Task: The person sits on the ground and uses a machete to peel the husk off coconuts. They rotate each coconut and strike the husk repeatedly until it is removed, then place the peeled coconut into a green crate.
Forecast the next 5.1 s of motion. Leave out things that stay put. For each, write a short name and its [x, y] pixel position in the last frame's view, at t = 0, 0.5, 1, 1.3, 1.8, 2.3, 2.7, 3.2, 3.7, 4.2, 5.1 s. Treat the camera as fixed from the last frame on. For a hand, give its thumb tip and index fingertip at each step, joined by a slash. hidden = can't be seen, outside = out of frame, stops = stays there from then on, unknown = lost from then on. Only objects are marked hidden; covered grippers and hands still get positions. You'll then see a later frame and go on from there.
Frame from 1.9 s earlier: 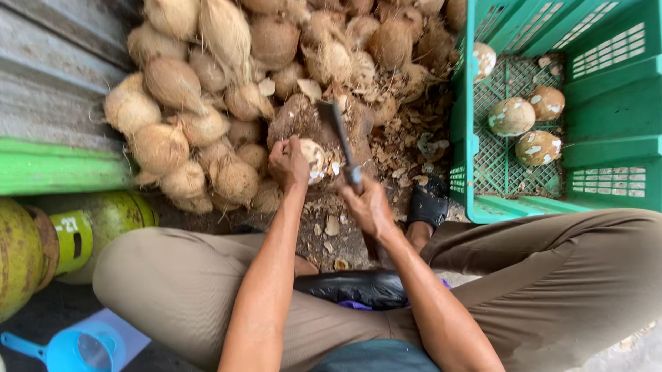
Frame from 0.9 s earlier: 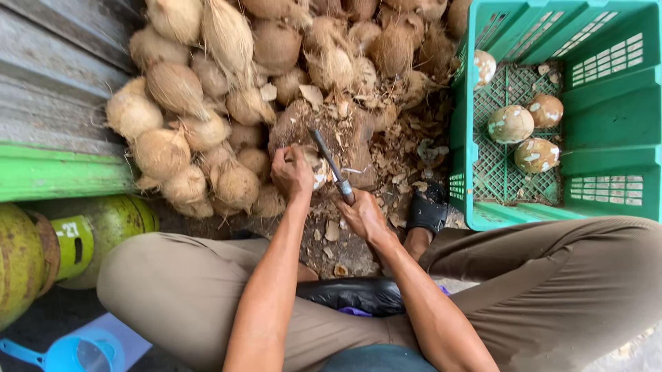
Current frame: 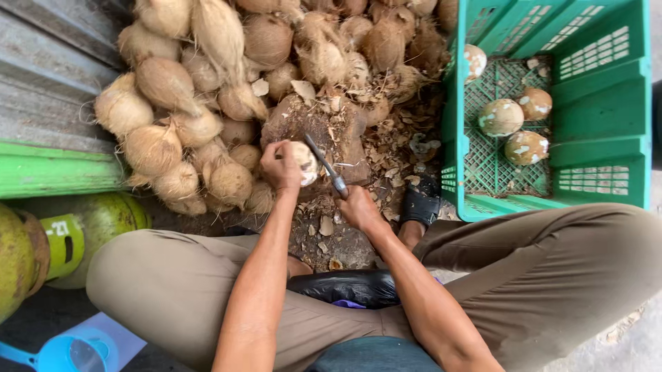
machete with dark blade: [337, 180] [338, 179] [341, 185] [344, 185] [346, 175] [341, 180] [337, 184] [338, 187] [345, 176] [337, 179] [351, 175]
left hand: [292, 142]/[293, 148] [290, 151]/[290, 159] [297, 148]/[293, 151] [301, 145]/[280, 149] [288, 144]/[289, 158] [293, 142]/[294, 152] [293, 143]/[291, 153] [294, 138]/[287, 142] [292, 141]/[270, 136] [290, 146]/[275, 137] [290, 147]/[267, 138]

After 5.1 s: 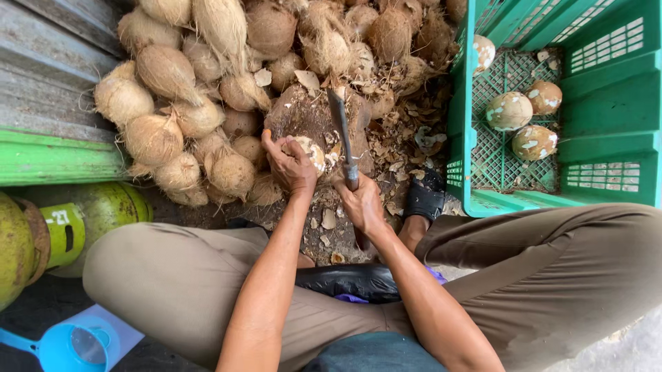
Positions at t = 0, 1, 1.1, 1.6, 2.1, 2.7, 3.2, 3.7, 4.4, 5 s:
machete with dark blade: [351, 168] [339, 177] [337, 179] [346, 181] [335, 176] [330, 175] [340, 163] [345, 167] [335, 165] [329, 171]
left hand: [288, 139]/[264, 129] [285, 141]/[270, 137] [287, 140]/[272, 135] [275, 142]/[259, 135] [275, 134]/[261, 137] [275, 136]/[264, 138] [276, 136]/[265, 139] [278, 136]/[266, 139] [275, 138]/[261, 142] [277, 131]/[262, 135]
right hand: [338, 183]/[344, 194] [334, 196]/[335, 202] [332, 199]/[334, 205] [345, 200]/[351, 204] [325, 192]/[335, 203] [322, 188]/[325, 195] [325, 180]/[335, 194] [329, 181]/[337, 198] [322, 181]/[331, 194] [321, 187]/[329, 196]

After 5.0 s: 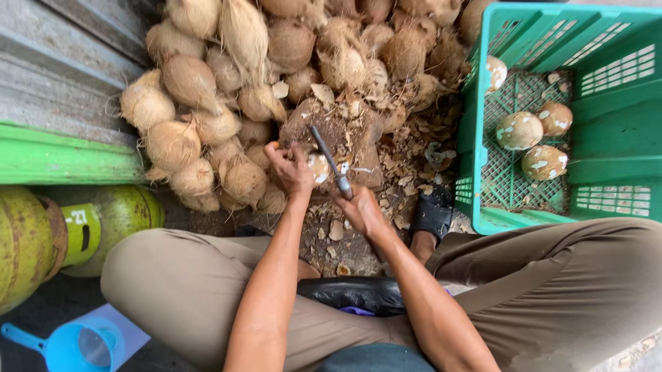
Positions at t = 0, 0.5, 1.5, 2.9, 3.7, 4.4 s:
machete with dark blade: [341, 180] [353, 171] [342, 175] [343, 179] [352, 167] [359, 168]
left hand: [292, 139]/[277, 142] [301, 139]/[286, 134] [292, 142]/[285, 141] [299, 136]/[279, 140] [296, 136]/[282, 135] [301, 135]/[285, 130]
right hand: [333, 194]/[340, 204] [337, 184]/[344, 196] [337, 188]/[342, 201] [335, 192]/[343, 204] [341, 188]/[344, 196] [340, 180]/[340, 190]

